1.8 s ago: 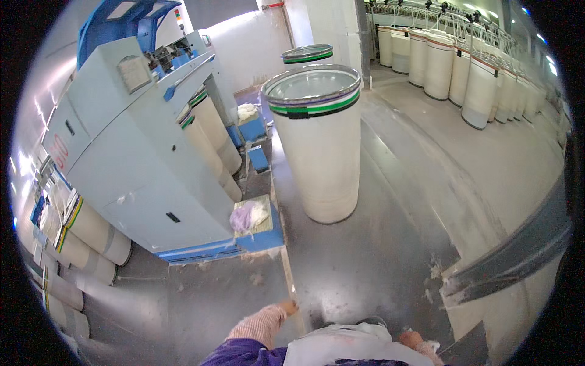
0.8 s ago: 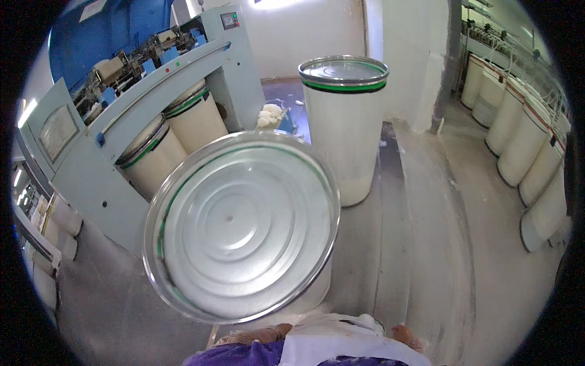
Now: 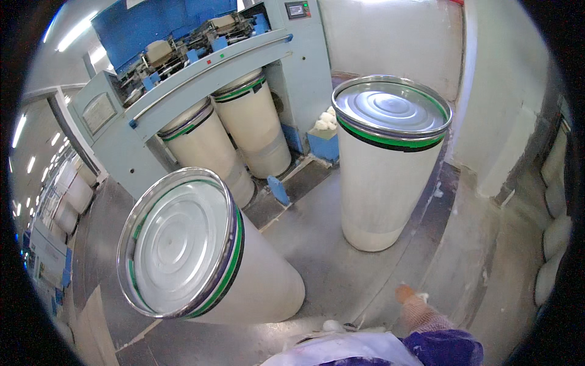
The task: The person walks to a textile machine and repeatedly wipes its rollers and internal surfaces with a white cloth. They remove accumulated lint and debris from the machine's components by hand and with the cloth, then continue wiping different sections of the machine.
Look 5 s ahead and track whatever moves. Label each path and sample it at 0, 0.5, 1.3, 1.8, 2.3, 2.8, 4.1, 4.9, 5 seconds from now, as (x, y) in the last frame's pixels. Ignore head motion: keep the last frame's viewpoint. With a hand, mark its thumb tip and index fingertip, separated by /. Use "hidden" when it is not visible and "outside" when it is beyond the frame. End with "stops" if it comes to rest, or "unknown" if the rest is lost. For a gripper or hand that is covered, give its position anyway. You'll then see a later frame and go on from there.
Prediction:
tall white sliver can with green band: (386, 165) (386, 165) (386, 165) (386, 165) (386, 165) (386, 165) (379, 145) (392, 107) (392, 105)
left hand: (286, 335)/(286, 337) (291, 362)/(290, 362) outside outside outside outside (263, 208)/(227, 183) (292, 93)/(285, 86) (278, 93)/(271, 87)
right hand: (397, 293)/(397, 292) (352, 313)/(349, 311) (373, 322)/(374, 319) (342, 328)/(342, 325) (361, 359)/(360, 355) outside (380, 131)/(386, 123) (455, 112)/(452, 103) (454, 102)/(454, 97)

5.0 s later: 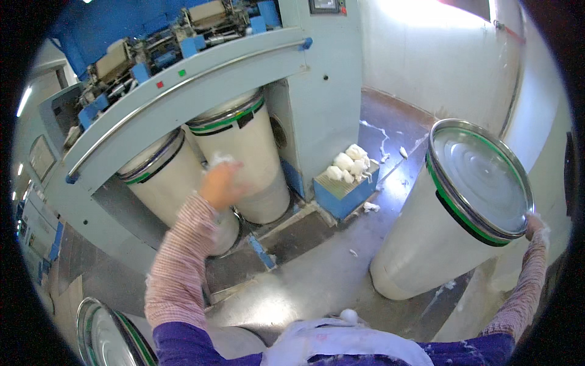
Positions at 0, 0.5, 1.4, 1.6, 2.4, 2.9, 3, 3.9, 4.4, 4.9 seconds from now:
tall white sliver can with green band: (450, 215) (445, 83) stops
left hand: (246, 185)/(236, 164) (187, 94)/(183, 80) (210, 84)/(204, 84) (207, 89)/(202, 88) (215, 93)/(207, 92) (215, 38)/(215, 41) (207, 27)/(207, 30) (194, 38)/(195, 38) stops
right hand: (526, 223)/(527, 214) (483, 123)/(478, 106) (289, 43)/(296, 49) (288, 47)/(298, 55) (291, 50)/(297, 54) (226, 21)/(224, 25) (225, 21)/(224, 25) (219, 36)/(224, 36) (220, 37)/(222, 36) (218, 32)/(218, 34)

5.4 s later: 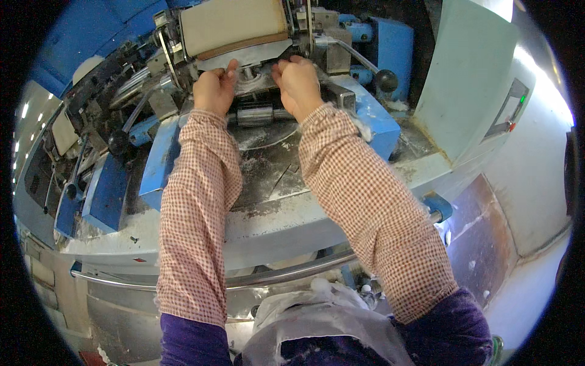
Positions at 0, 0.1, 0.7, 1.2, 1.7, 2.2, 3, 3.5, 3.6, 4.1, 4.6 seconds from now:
left hand: (219, 69)/(220, 66) (219, 73)/(222, 71) (233, 227)/(223, 215) (246, 278)/(221, 284) (248, 276)/(223, 285) (247, 279)/(222, 288) (249, 281)/(223, 287) (249, 283)/(222, 288) (248, 286)/(222, 287) (222, 130)/(234, 121) (217, 63)/(222, 62)
right hand: (279, 67)/(286, 60) (280, 68)/(290, 59) (246, 116)/(259, 103) (237, 105)/(264, 104) (244, 99)/(263, 104) (258, 100)/(277, 103) (260, 108)/(284, 98) (250, 125)/(270, 101) (249, 130)/(262, 105) (285, 52)/(283, 55) (289, 50)/(284, 49)

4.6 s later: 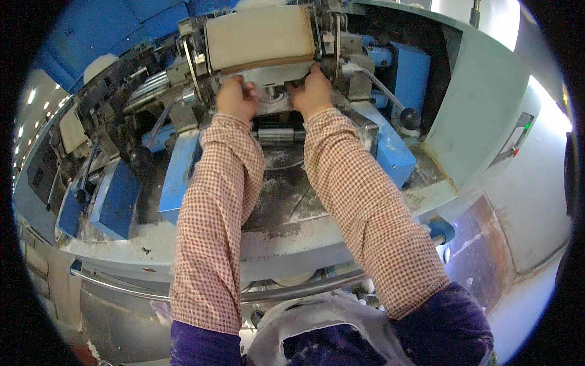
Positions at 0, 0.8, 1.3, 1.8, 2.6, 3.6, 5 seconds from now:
metal guide plate: (272, 75) (267, 78) (269, 78) (298, 153) (335, 192) (334, 216) (334, 216)
small thin metal blade: hidden hidden hidden hidden hidden (258, 128) (266, 116)
left hand: (238, 77)/(242, 76) (219, 82)/(229, 78) (220, 78)/(233, 78) (190, 166)/(222, 169) (299, 212)/(286, 199) (256, 141)/(262, 146) (259, 122)/(258, 111)
right hand: (308, 69)/(302, 67) (311, 69)/(302, 65) (308, 66)/(303, 68) (360, 127)/(364, 104) (343, 212)/(361, 195) (267, 143)/(262, 137) (259, 85)/(269, 89)

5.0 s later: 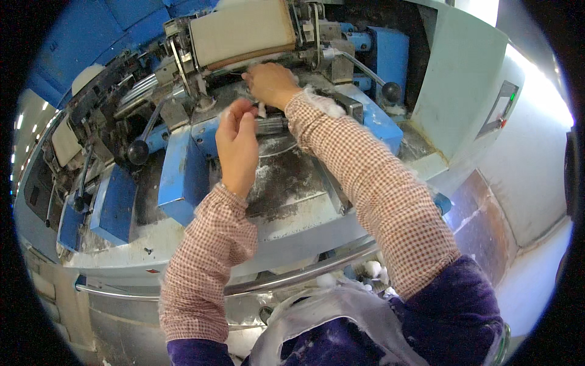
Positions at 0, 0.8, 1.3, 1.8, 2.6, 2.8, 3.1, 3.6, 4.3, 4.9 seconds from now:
clump of white cotton lint: hidden (230, 68) (230, 68) (230, 68) (230, 68) (230, 68) (230, 68) (230, 68) (248, 62) (250, 63)
left hand: (248, 111)/(246, 102) (249, 58)/(255, 66) (287, 59)/(279, 71) (251, 61)/(253, 68) (273, 61)/(277, 69) (248, 65)/(253, 68) (257, 60)/(261, 65) (282, 62)/(280, 74) (260, 66)/(256, 78) (254, 72)/(254, 86)
right hand: (245, 78)/(255, 81) (248, 78)/(254, 74) (277, 78)/(285, 76) (250, 82)/(256, 76) (272, 85)/(276, 72) (251, 83)/(255, 75) (260, 78)/(265, 76) (285, 77)/(287, 76) (272, 80)/(276, 78) (271, 85)/(270, 84)

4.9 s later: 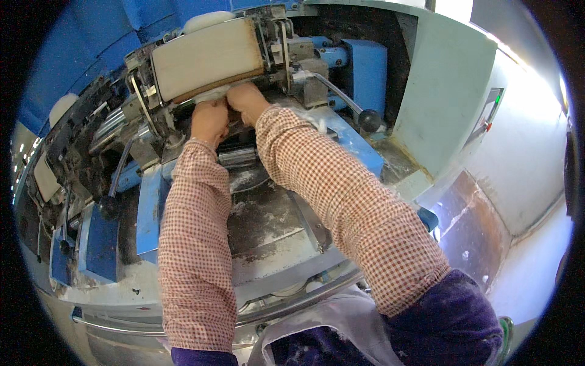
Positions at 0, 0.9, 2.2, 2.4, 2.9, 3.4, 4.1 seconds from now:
clump of white cotton lint: (216, 94) (204, 100) (203, 105) (201, 108) (208, 107) (223, 99) (218, 102)
left hand: (224, 98)/(225, 114) (204, 113)/(210, 126) (215, 116)/(233, 127) (228, 132)/(248, 150) (237, 133)/(252, 148) (238, 134)/(250, 147) (195, 117)/(196, 115)
right hand: (244, 109)/(243, 109) (207, 108)/(210, 113) (210, 109)/(211, 114) (215, 112)/(216, 110) (230, 106)/(231, 102) (251, 104)/(256, 103) (253, 123)/(258, 117)

